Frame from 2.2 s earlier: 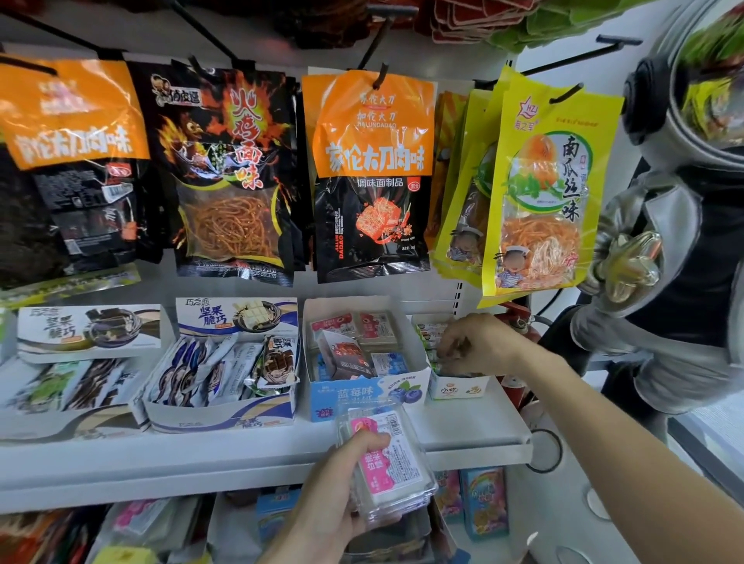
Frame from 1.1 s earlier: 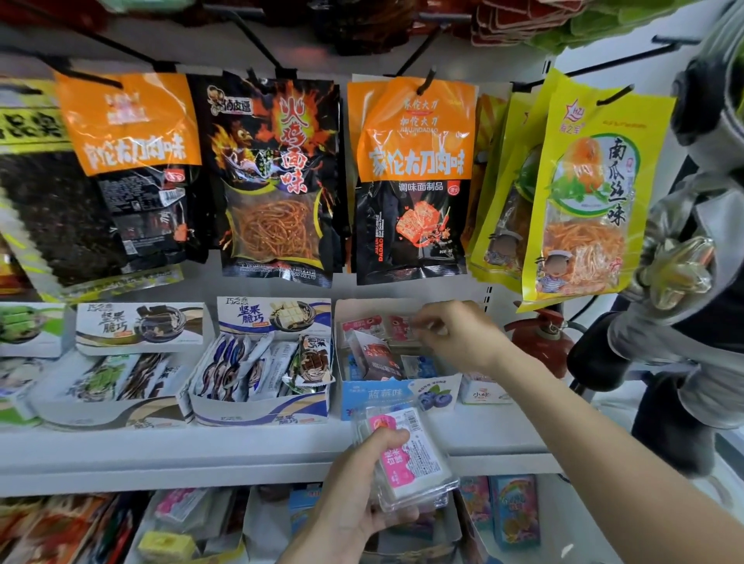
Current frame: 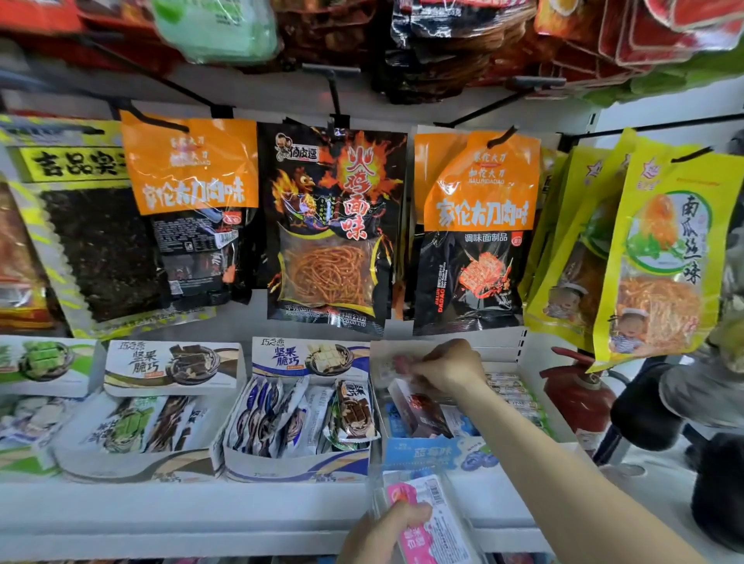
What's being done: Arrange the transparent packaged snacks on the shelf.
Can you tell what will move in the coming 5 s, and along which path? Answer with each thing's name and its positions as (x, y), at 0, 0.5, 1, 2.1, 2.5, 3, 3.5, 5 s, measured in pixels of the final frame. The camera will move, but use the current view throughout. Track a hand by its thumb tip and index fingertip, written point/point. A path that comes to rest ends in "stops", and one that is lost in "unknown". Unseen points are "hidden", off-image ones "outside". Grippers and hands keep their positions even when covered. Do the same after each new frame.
stack of clear snack cases with pink labels: hidden hidden hidden outside outside outside outside (445, 555)
clear snack case with blue label: (462, 422) hidden hidden (432, 511) (412, 504) (398, 505) (463, 521) (435, 498)
dark red wrapped candy box: (418, 408) (418, 408) (418, 408) (418, 408) (412, 397) (541, 466) (558, 488) (552, 497)

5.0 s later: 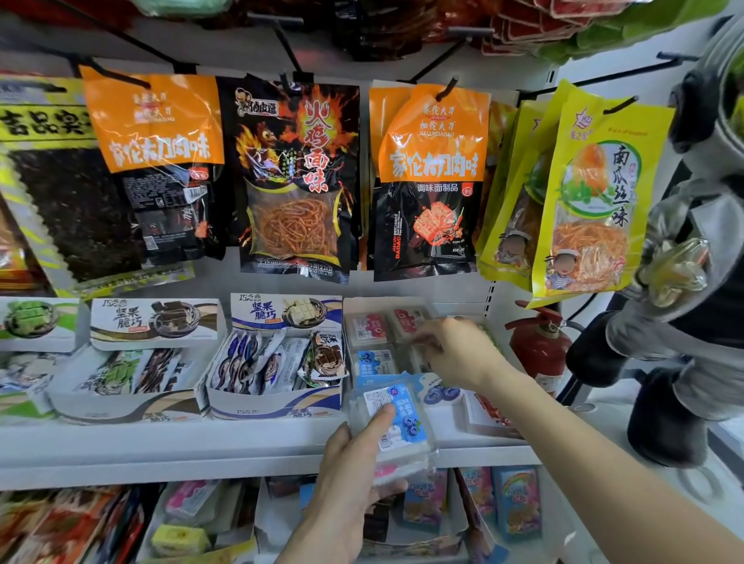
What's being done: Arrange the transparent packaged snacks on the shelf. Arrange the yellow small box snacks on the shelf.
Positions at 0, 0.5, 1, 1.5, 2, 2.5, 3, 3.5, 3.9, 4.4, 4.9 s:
stack of clear snack cases with pink labels: (401, 463) (397, 463) (374, 424) (383, 428) (384, 409) (394, 306) (365, 316) stops
clear snack case with blue label: (394, 419) (392, 418) (398, 375) (380, 351) stops
left hand: (397, 406)/(388, 409) (399, 408)/(393, 406) (372, 398)/(378, 401) (387, 409)/(375, 404) (384, 394)/(380, 384) (388, 362)/(371, 326) (372, 406)/(376, 372) (374, 411)/(379, 369) (406, 561)/(405, 502) (458, 538)/(434, 509) (429, 514)/(425, 497)
right hand: (432, 346)/(409, 343) (422, 344)/(413, 340) (402, 380)/(410, 376) (378, 358)/(383, 327) (390, 430)/(403, 411) (395, 310)/(410, 309) (368, 310)/(390, 311) (456, 329)/(454, 321) (463, 503)/(472, 518) (531, 513)/(515, 469) (522, 507)/(516, 473)

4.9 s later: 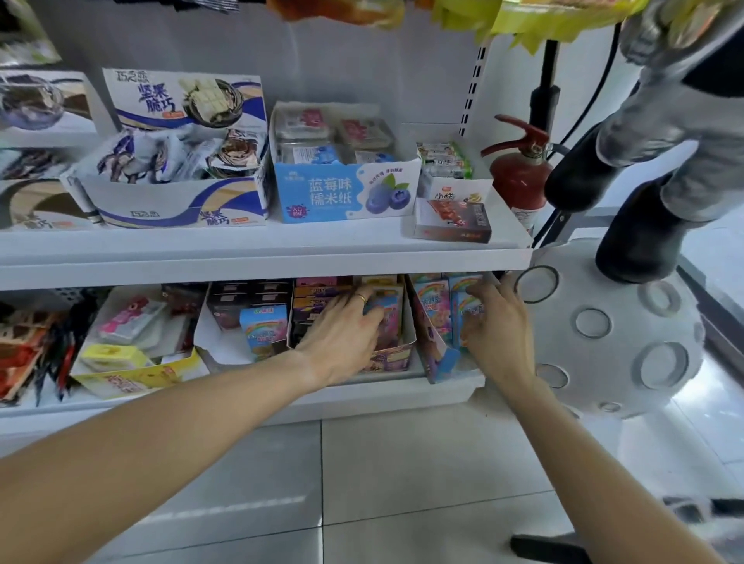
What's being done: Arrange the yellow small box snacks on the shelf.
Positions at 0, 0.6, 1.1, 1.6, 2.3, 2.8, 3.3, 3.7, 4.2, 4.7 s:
blue and pink rainbow candy box: (385, 314) (490, 306) (437, 315) stops
stack of small yellow boxes: hidden (382, 307) (382, 307) (382, 307) (375, 315) (375, 309) (289, 340) (190, 361) (153, 402) (89, 407)
left hand: (375, 328)/(374, 317) (436, 364)/(458, 363) (423, 388)/(454, 365) (358, 380)/(376, 353) (343, 389)/(350, 335) (344, 387)/(351, 337) (204, 377)/(212, 349) (71, 365)/(66, 332) (169, 462)/(164, 361) (115, 436)/(94, 398)
right hand: (473, 322)/(471, 291) (493, 320)/(513, 290) (449, 314)/(444, 288) (407, 329)/(398, 303) (387, 335)/(371, 283) (383, 321)/(372, 278) (309, 374)/(295, 308) (208, 393)/(196, 325) (160, 430)/(165, 363) (183, 305)/(176, 277)

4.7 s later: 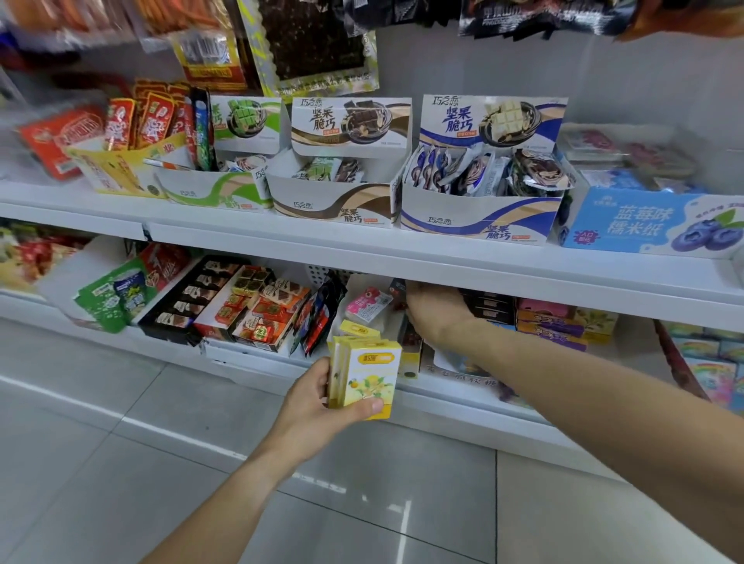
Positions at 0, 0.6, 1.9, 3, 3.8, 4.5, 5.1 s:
blue and pink rainbow candy box: hidden hidden hidden (478, 343) (730, 403) stops
stack of small yellow boxes: (365, 377) (383, 363) (423, 395) (434, 391) (530, 414) (508, 416) (485, 409)
small dark brown candy box: (401, 292) (417, 317) (454, 308) (446, 325) stops
bunch of dark brown candy boxes: (549, 360) (549, 360) (549, 360) (549, 360) (549, 360) (550, 360) (585, 345)
left hand: (379, 408)/(360, 369) (402, 393)/(381, 358) (447, 417)/(424, 397) (456, 417)/(431, 388) (549, 456)/(519, 407) (531, 449)/(502, 412) (507, 437)/(481, 404)
right hand: (417, 304)/(413, 277) (457, 333)/(442, 314) (476, 314)/(467, 294) (486, 356)/(483, 330) (736, 419)/(727, 379) (570, 376)/(560, 340) (593, 359)/(594, 324)

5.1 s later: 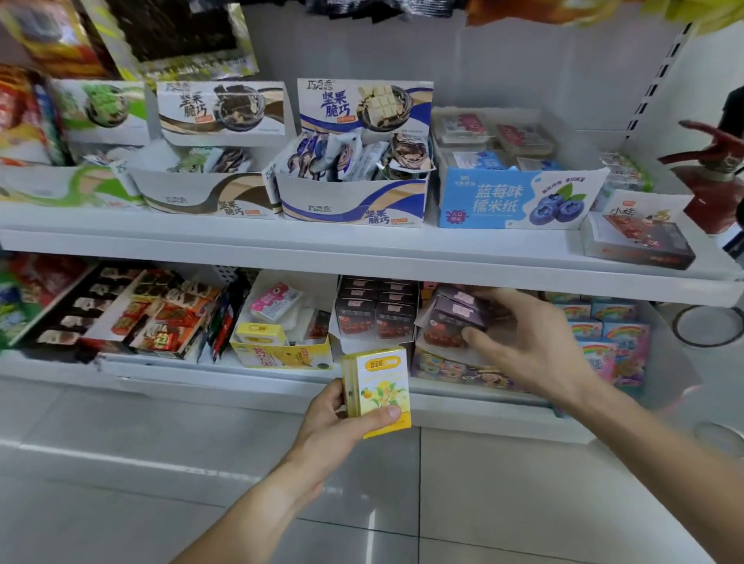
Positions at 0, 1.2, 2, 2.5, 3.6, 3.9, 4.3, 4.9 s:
stack of small yellow boxes: (378, 392) (360, 400) (283, 385) (248, 470) (215, 492) stops
bunch of dark brown candy boxes: (456, 320) (335, 328) stops
clear snack case with pink label: (276, 301) (276, 301) (276, 301) (265, 301) (324, 313) (385, 303) (642, 138) (656, 172)
second clear snack case with pink label: hidden hidden hidden (260, 314) (304, 349) (358, 344) (524, 173) (572, 173)
left hand: (398, 415)/(379, 387) (377, 432)/(364, 396) (298, 409)/(291, 364) (265, 475)/(251, 472) (264, 312)/(277, 324) (336, 301)/(345, 298) (515, 190)/(527, 127) (557, 189)/(615, 157)
right hand: (469, 332)/(470, 299) (357, 389)/(370, 340) (290, 372)/(303, 344) (264, 289)/(293, 302) (316, 312)/(327, 311) (389, 300)/(385, 302) (680, 108)/(608, 153) (678, 158)/(654, 169)

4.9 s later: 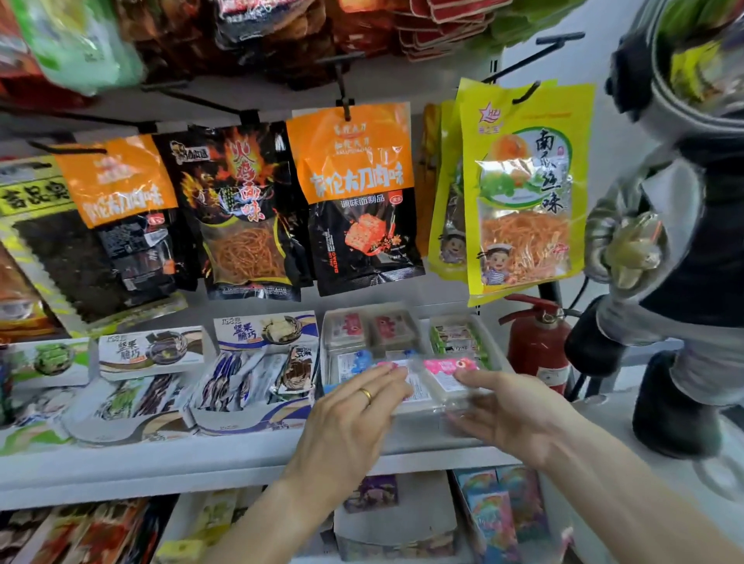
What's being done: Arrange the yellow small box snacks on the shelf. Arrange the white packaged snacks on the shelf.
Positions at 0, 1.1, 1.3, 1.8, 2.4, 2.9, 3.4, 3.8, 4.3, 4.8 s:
clear snack case with pink label: (456, 378) (393, 318) (398, 317) (411, 305) (392, 317) (390, 318) (400, 314) stops
second clear snack case with pink label: (403, 385) (348, 323) (347, 321) (348, 319) (345, 319) (345, 319) (350, 323) stops
left hand: (382, 413)/(407, 393) (341, 341)/(350, 319) (326, 340)/(346, 315) (388, 346)/(381, 335) (376, 341)/(365, 330) (375, 344)/(366, 327) (230, 517)/(243, 472) outside outside outside
right hand: (451, 383)/(448, 382) (405, 290)/(422, 298) (417, 297)/(420, 311) (402, 293)/(426, 300) (397, 299)/(417, 301) (398, 305)/(417, 302) (247, 508)/(256, 469) outside outside outside

